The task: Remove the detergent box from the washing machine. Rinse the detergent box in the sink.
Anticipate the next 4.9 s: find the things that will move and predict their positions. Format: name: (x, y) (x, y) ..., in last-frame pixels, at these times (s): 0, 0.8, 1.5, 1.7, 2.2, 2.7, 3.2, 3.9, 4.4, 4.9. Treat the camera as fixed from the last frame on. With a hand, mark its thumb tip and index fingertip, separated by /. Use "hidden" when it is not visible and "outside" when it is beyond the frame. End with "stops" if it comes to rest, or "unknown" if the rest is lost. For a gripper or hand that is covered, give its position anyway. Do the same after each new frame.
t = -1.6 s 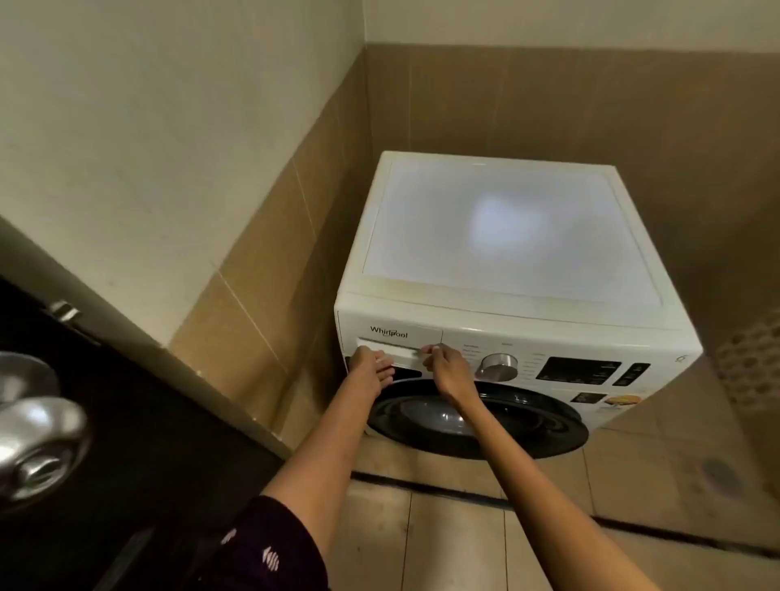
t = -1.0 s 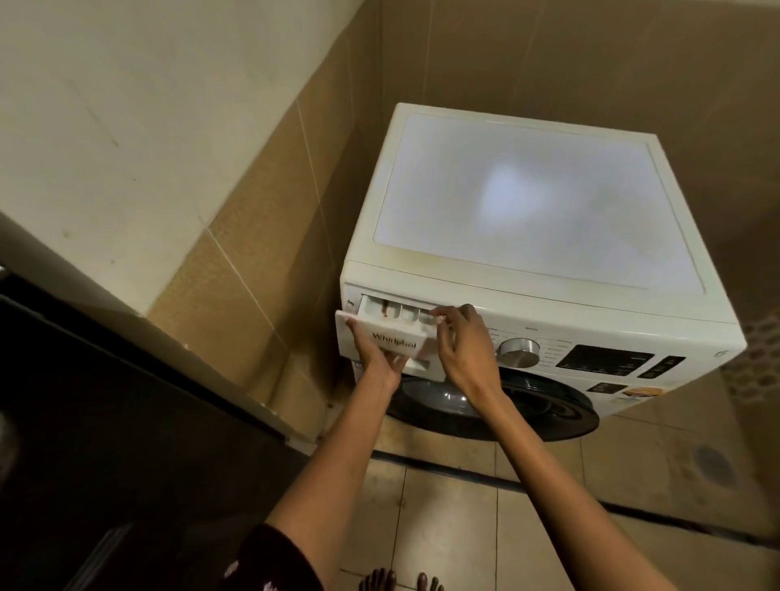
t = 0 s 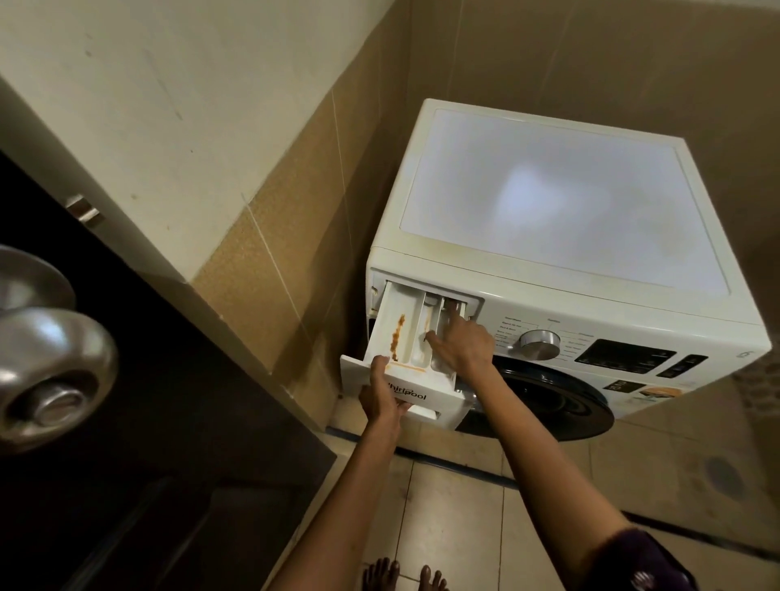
white detergent drawer: (412, 351) (424, 365) outside outside hidden outside outside outside outside outside
left hand: (390, 361)/(387, 372) (372, 391)/(381, 379) outside outside unknown
right hand: (431, 329)/(451, 306) (466, 331)/(534, 277) outside outside unknown

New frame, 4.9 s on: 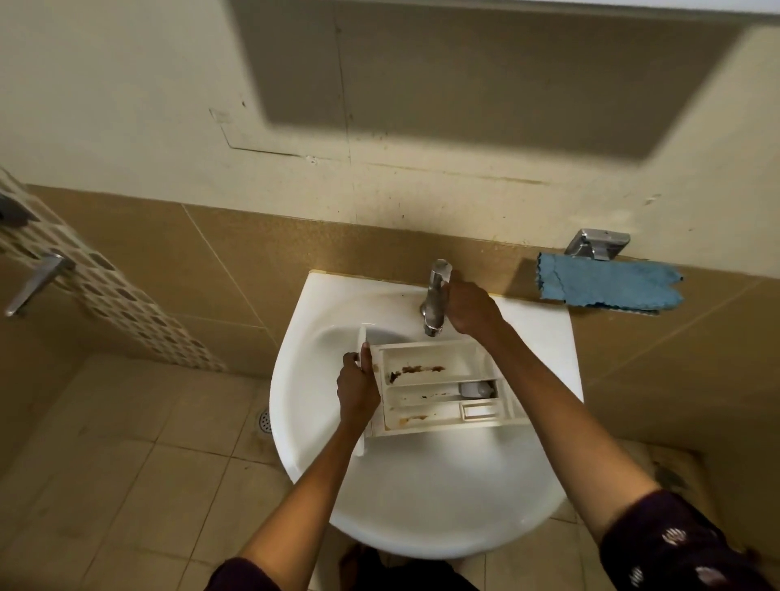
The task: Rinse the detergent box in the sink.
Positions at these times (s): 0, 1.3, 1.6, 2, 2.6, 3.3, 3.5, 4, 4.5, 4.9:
right hand: (444, 285)/(447, 278) (454, 288)/(445, 297) (448, 346)/(436, 336) (410, 363)/(396, 365) (402, 371)/(387, 353) (410, 401)/(391, 387) (446, 353)/(435, 340) (411, 369)/(400, 373) (387, 415)/(398, 400) (385, 416)/(402, 396)

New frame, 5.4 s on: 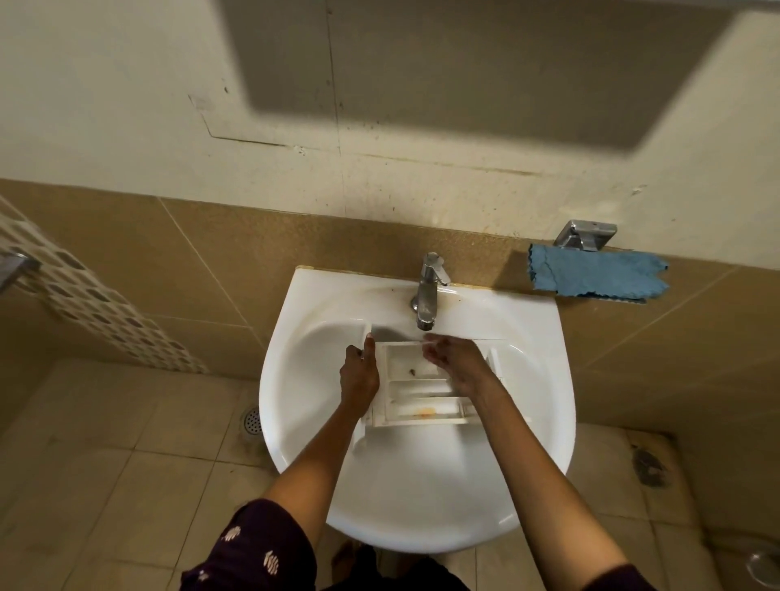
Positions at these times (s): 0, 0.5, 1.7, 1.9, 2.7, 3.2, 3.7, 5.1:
right hand: (432, 350)/(423, 342) (406, 375)/(396, 385) (415, 350)/(403, 354) (431, 352)/(437, 350) (439, 338)/(428, 330) (422, 362)/(408, 367) (436, 394)/(437, 393) (433, 339)/(421, 333)

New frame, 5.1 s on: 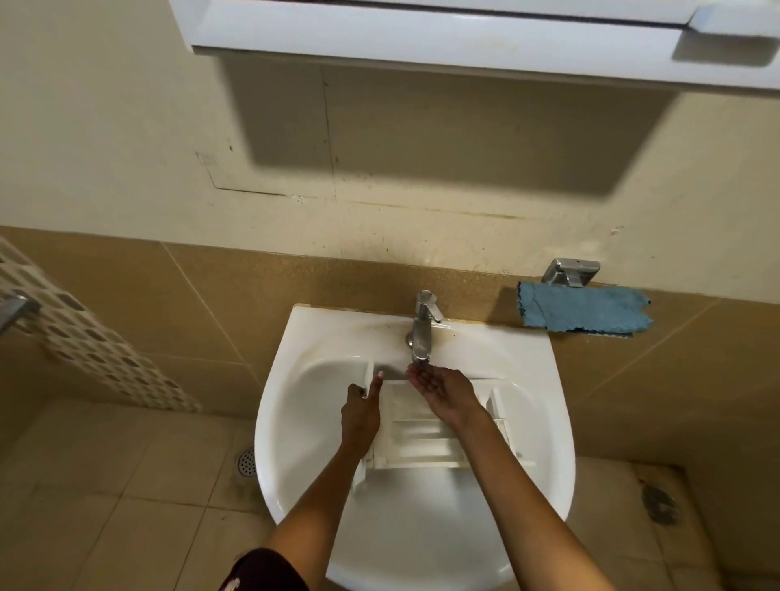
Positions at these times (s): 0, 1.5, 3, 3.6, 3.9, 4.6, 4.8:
left hand: (378, 375)/(370, 395) (378, 379)/(371, 390) (373, 375)/(374, 386) (357, 384)/(366, 387) (358, 387)/(369, 391) (368, 380)/(374, 385) (367, 380)/(375, 386)
right hand: (429, 374)/(416, 368) (407, 441)/(395, 440) (421, 374)/(415, 364) (394, 407)/(386, 407) (403, 439)/(397, 445) (456, 434)/(451, 423) (436, 389)/(427, 385)

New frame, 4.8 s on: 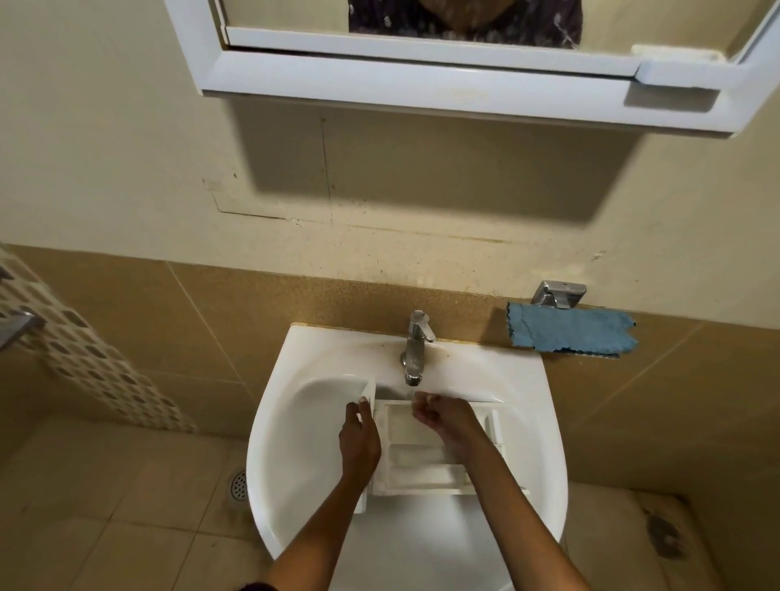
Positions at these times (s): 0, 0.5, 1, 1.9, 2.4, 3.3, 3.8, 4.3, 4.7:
white detergent drawer: (431, 447) (429, 449) (433, 447) (419, 443) stops
left hand: (359, 399)/(368, 405) (360, 399)/(369, 409) (359, 402)/(369, 412) (374, 409)/(353, 395) (365, 401)/(355, 397) (373, 405)/(359, 401) stops
right hand: (428, 408)/(418, 405) (401, 403)/(387, 401) (383, 407)/(386, 394) (431, 384)/(417, 380) (437, 392)/(420, 382) (414, 439)/(405, 434) (443, 439)/(444, 438) (431, 439)/(426, 440) (450, 423)/(440, 431)

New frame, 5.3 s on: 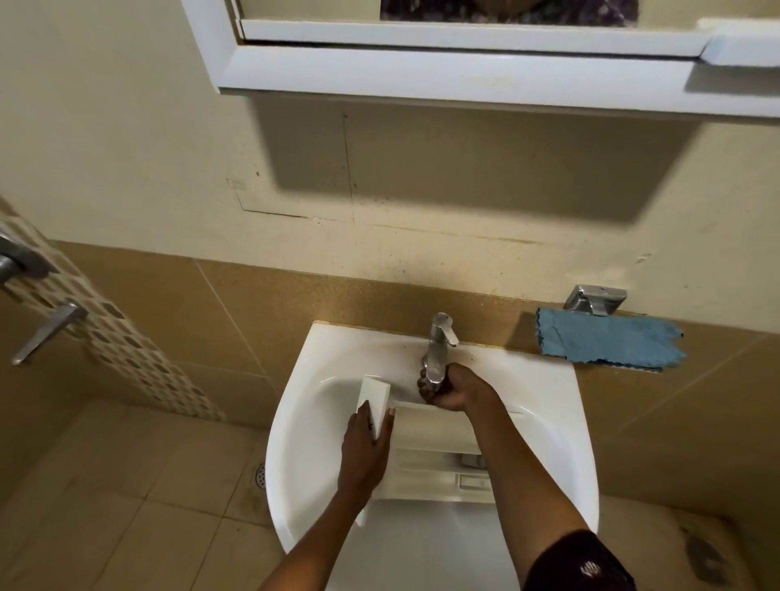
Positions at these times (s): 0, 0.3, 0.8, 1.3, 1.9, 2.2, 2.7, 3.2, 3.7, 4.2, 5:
left hand: (388, 411)/(369, 398) (389, 410)/(372, 399) (389, 410)/(368, 399) (389, 409)/(369, 397) (389, 408)/(368, 396) (389, 411)/(369, 397) (391, 439)/(371, 405) (381, 377)/(370, 388) (379, 382)/(371, 387) (376, 379)/(371, 388) (374, 387)/(368, 386)
right hand: (429, 374)/(425, 372) (449, 386)/(444, 377) (496, 413)/(491, 411) (483, 417)/(492, 427) (486, 422)/(493, 427) (490, 440)/(490, 433) (448, 392)/(437, 382) (451, 397)/(453, 388) (541, 435)/(520, 444) (477, 428)/(466, 425) (393, 434)/(390, 420)

